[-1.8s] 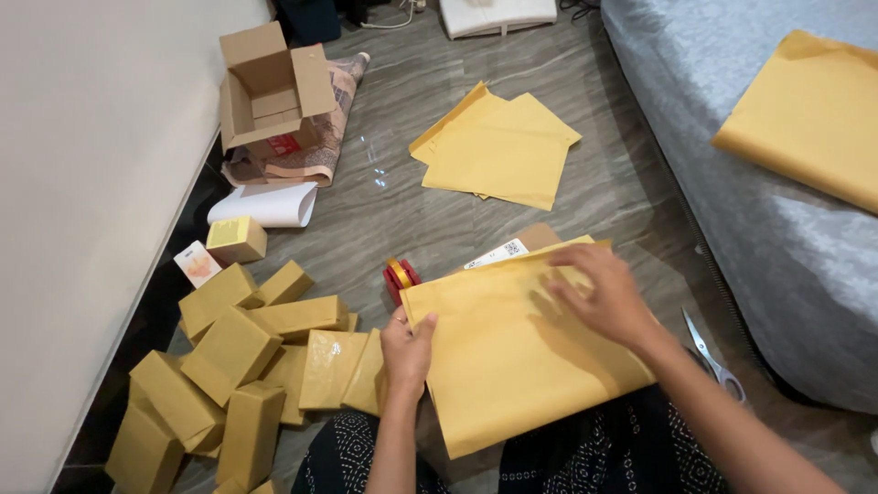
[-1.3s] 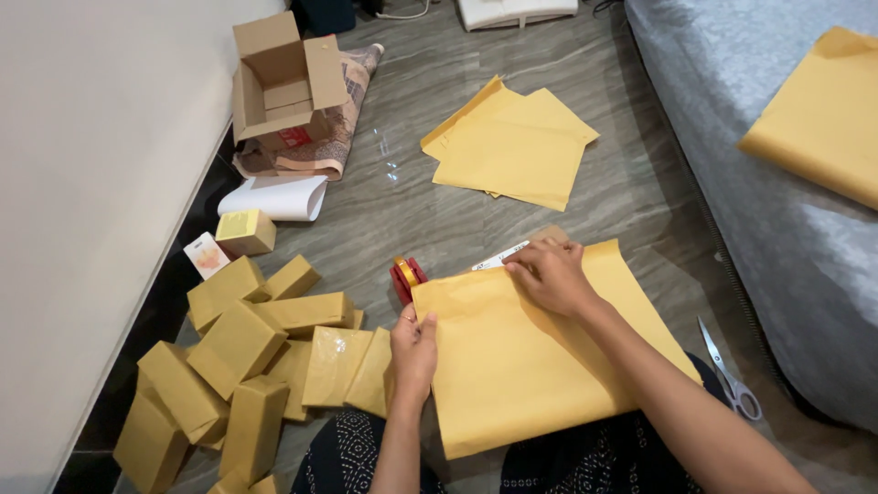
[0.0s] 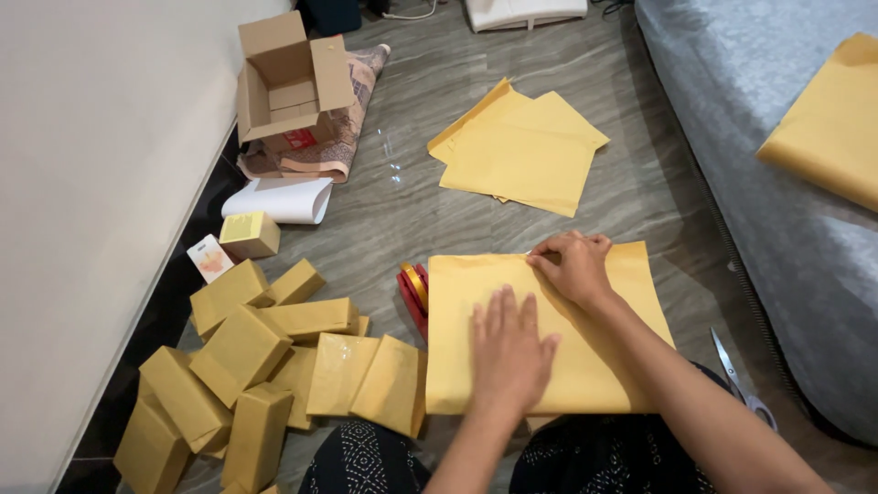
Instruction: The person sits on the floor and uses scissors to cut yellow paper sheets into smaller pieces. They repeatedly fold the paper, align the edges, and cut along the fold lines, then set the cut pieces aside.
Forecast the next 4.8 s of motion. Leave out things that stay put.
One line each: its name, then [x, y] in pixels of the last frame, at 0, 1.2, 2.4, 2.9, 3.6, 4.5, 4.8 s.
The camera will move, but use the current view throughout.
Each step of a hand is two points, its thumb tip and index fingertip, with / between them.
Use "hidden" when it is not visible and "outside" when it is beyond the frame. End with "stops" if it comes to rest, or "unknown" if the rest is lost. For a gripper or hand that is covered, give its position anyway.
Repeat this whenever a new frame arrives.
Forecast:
yellow paper sheet: [546, 333] [538, 320] [532, 300] [524, 297] [528, 290] stops
left hand: [552, 334]/[521, 292] [559, 330]/[524, 285] [443, 351]/[426, 352] [449, 355]/[455, 357] [472, 358]/[446, 335] [465, 372]/[453, 355] [460, 379]/[440, 358]
right hand: [531, 261]/[537, 260] [565, 275]/[581, 235] [647, 303]/[654, 303] [645, 299]/[644, 308] [559, 321]/[564, 285] [483, 356]/[486, 306] [540, 343]/[536, 297]

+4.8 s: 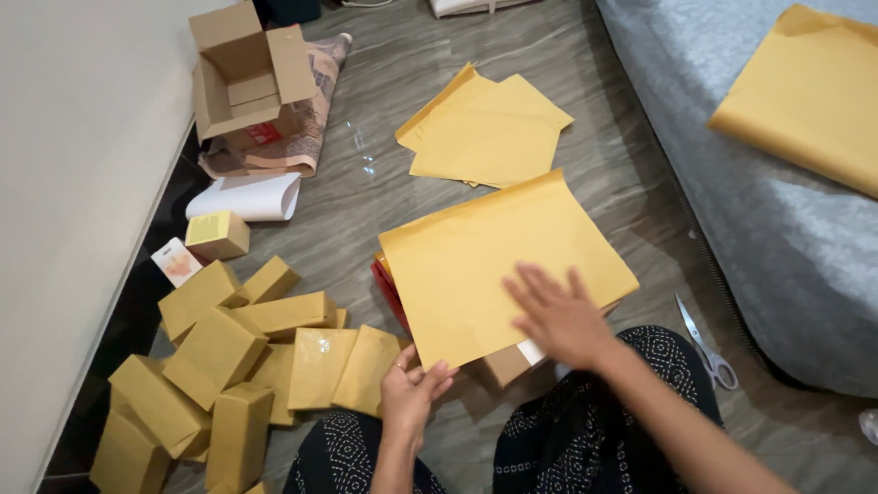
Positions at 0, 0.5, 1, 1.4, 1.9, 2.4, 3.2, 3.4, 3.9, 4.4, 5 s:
yellow paper sheet: [502, 270] [495, 270] [498, 265] [497, 257] [495, 262] [490, 258] [517, 306] [516, 287] [492, 205] [516, 246] [492, 269]
left hand: [442, 361]/[422, 344] [432, 364]/[413, 347] [495, 379]/[486, 335] [457, 367]/[464, 333] [438, 361]/[445, 335] [435, 338]/[435, 323] [451, 291]/[444, 283] [439, 258]/[430, 251] [376, 230]/[375, 228] [389, 336]/[388, 340] [484, 344]/[465, 307]
right hand: [516, 321]/[510, 277] [599, 281]/[622, 242] [506, 369]/[496, 322] [604, 318]/[606, 271] [633, 322]/[621, 275] [610, 281]/[617, 260] [564, 311]/[552, 304] [603, 289]/[552, 292] [532, 285]/[485, 293] [633, 272]/[658, 261] [688, 303]/[687, 307]

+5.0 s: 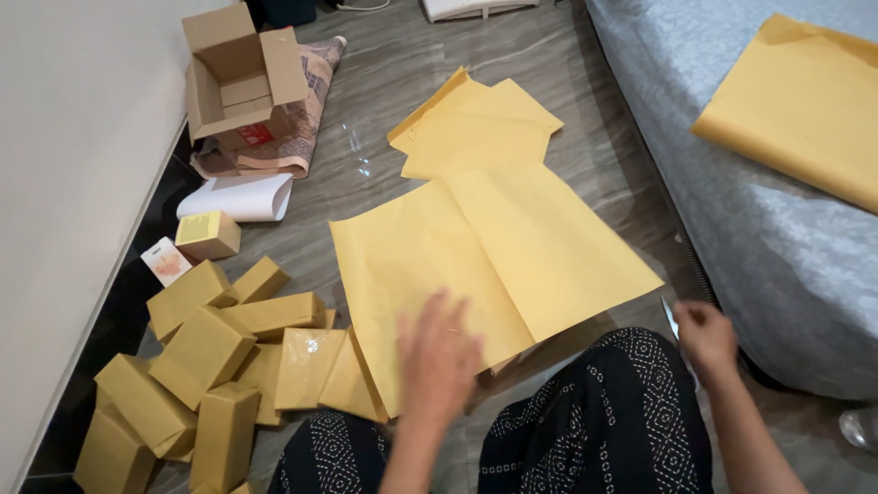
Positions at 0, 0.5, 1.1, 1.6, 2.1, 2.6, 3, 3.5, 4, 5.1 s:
yellow paper sheet: [483, 268] [472, 267] [468, 265] [470, 259] [473, 255] [474, 254] [474, 253] [483, 264] [487, 266] [499, 286]
scissors with lavender handles: [675, 327] [709, 368] [705, 406] [565, 407] [539, 390] [538, 384] [534, 385] [535, 385] [536, 391] [527, 384]
left hand: [474, 341]/[456, 304] [488, 342]/[475, 303] [487, 303]/[491, 271] [492, 288]/[483, 253] [488, 281]/[483, 251] [487, 281]/[485, 251] [487, 280]/[485, 251] [495, 295]/[491, 264] [494, 297]/[492, 266] [482, 299]/[480, 264]
right hand: [677, 305]/[676, 309] [698, 388]/[710, 365] [677, 372]/[653, 357] [567, 404]/[561, 407] [539, 376]/[542, 375] [536, 379]/[545, 373] [535, 386]/[544, 373] [533, 381]/[544, 374] [535, 388]/[546, 378] [531, 385]/[540, 374]

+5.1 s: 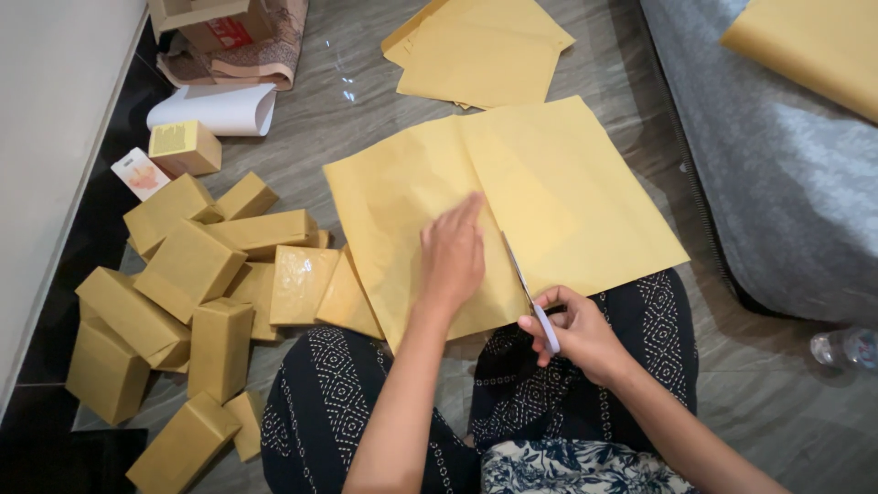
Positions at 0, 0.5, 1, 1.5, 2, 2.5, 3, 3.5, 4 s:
yellow paper sheet: [497, 220] [497, 219] [499, 226] [504, 227] [510, 235] [515, 239] [515, 242] [526, 254] [527, 253]
scissors with lavender handles: [532, 301] [529, 296] [528, 294] [525, 294] [523, 291] [528, 302] [524, 289] [522, 285] [521, 279]
left hand: [478, 233]/[478, 196] [477, 215]/[482, 177] [480, 221]/[484, 184] [482, 228]/[487, 190] [487, 234]/[486, 196] [471, 213]/[481, 181] [473, 218]/[483, 185] [480, 234]/[489, 197] [481, 234]/[483, 197]
right hand: [524, 320]/[533, 310] [522, 318]/[533, 307] [520, 315]/[533, 304] [517, 316]/[529, 305] [514, 308]/[526, 297] [518, 320]/[530, 308] [514, 309]/[527, 298] [512, 304]/[527, 294] [510, 299]/[526, 289]

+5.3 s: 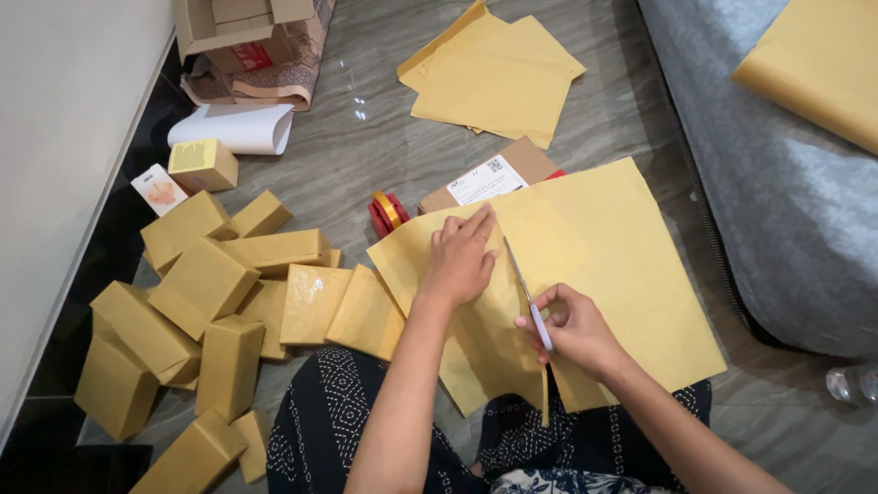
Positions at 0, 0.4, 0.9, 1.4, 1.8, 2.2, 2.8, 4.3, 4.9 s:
yellow paper sheet: [542, 285] [542, 283] [541, 284] [540, 283] [540, 281] [542, 279] [545, 283] [605, 295] [656, 249]
yellow paper half sheet: hidden hidden hidden hidden hidden hidden hidden [479, 357] [562, 369]
scissors with lavender handles: [530, 299] [526, 285] [523, 278] [519, 267] [517, 262] [528, 279] [516, 253] [692, 293] [702, 316]
left hand: [493, 257]/[491, 214] [494, 256]/[487, 207] [494, 256]/[487, 209] [494, 256]/[487, 210] [494, 256]/[485, 209] [496, 255]/[484, 207] [495, 261]/[486, 210] [503, 290]/[462, 252] [474, 192]/[481, 155]
right hand: [518, 322]/[535, 310] [511, 302]/[528, 296] [508, 296]/[526, 290] [504, 283]/[521, 276] [502, 274]/[520, 271] [516, 291]/[534, 290] [499, 259]/[518, 264] [696, 309]/[695, 303] [716, 220]/[716, 218]

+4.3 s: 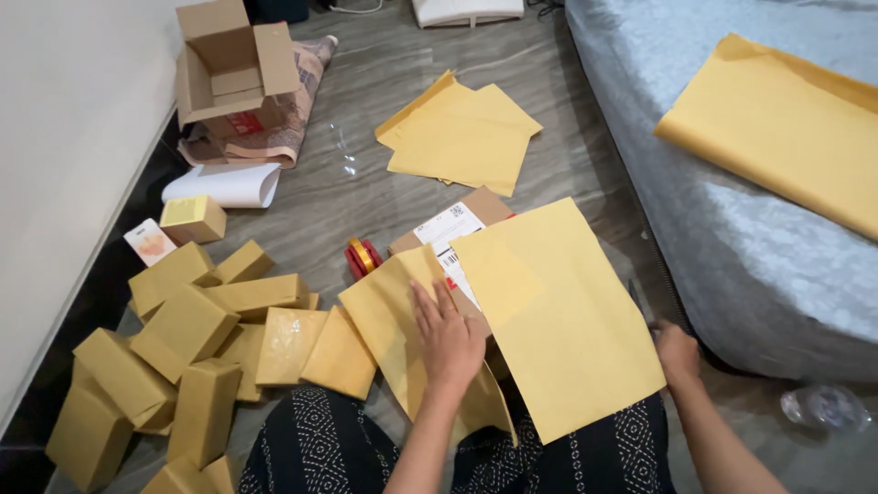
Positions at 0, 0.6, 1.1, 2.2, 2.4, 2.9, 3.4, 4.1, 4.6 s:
yellow paper sheet: [560, 318] [592, 273] [524, 134] [447, 293] [413, 247] [499, 139] [467, 146] stops
yellow paper half sheet: [412, 343] [468, 347] [443, 289] [404, 282] [382, 218] [502, 64] [547, 75] stops
scissors with lavender handles: [648, 318] [650, 336] stops
large folded yellow paper: [782, 126] [782, 126] [782, 126] [782, 126] [782, 126] [782, 126] [782, 126] outside outside
left hand: [469, 317]/[431, 283] [432, 227]/[439, 196] [378, 287]/[378, 265] [396, 302]/[379, 282] [370, 273]/[357, 258] [455, 237]/[415, 217] [511, 271]/[494, 270] [451, 254]/[435, 254] [445, 255]/[429, 252]
right hand: [652, 333]/[651, 327] [646, 248]/[649, 247] [547, 234]/[531, 217] [494, 288]/[512, 252] [497, 275]/[535, 234] [559, 199]/[564, 189] [609, 224]/[626, 225] [766, 220]/[832, 191] [808, 224]/outside

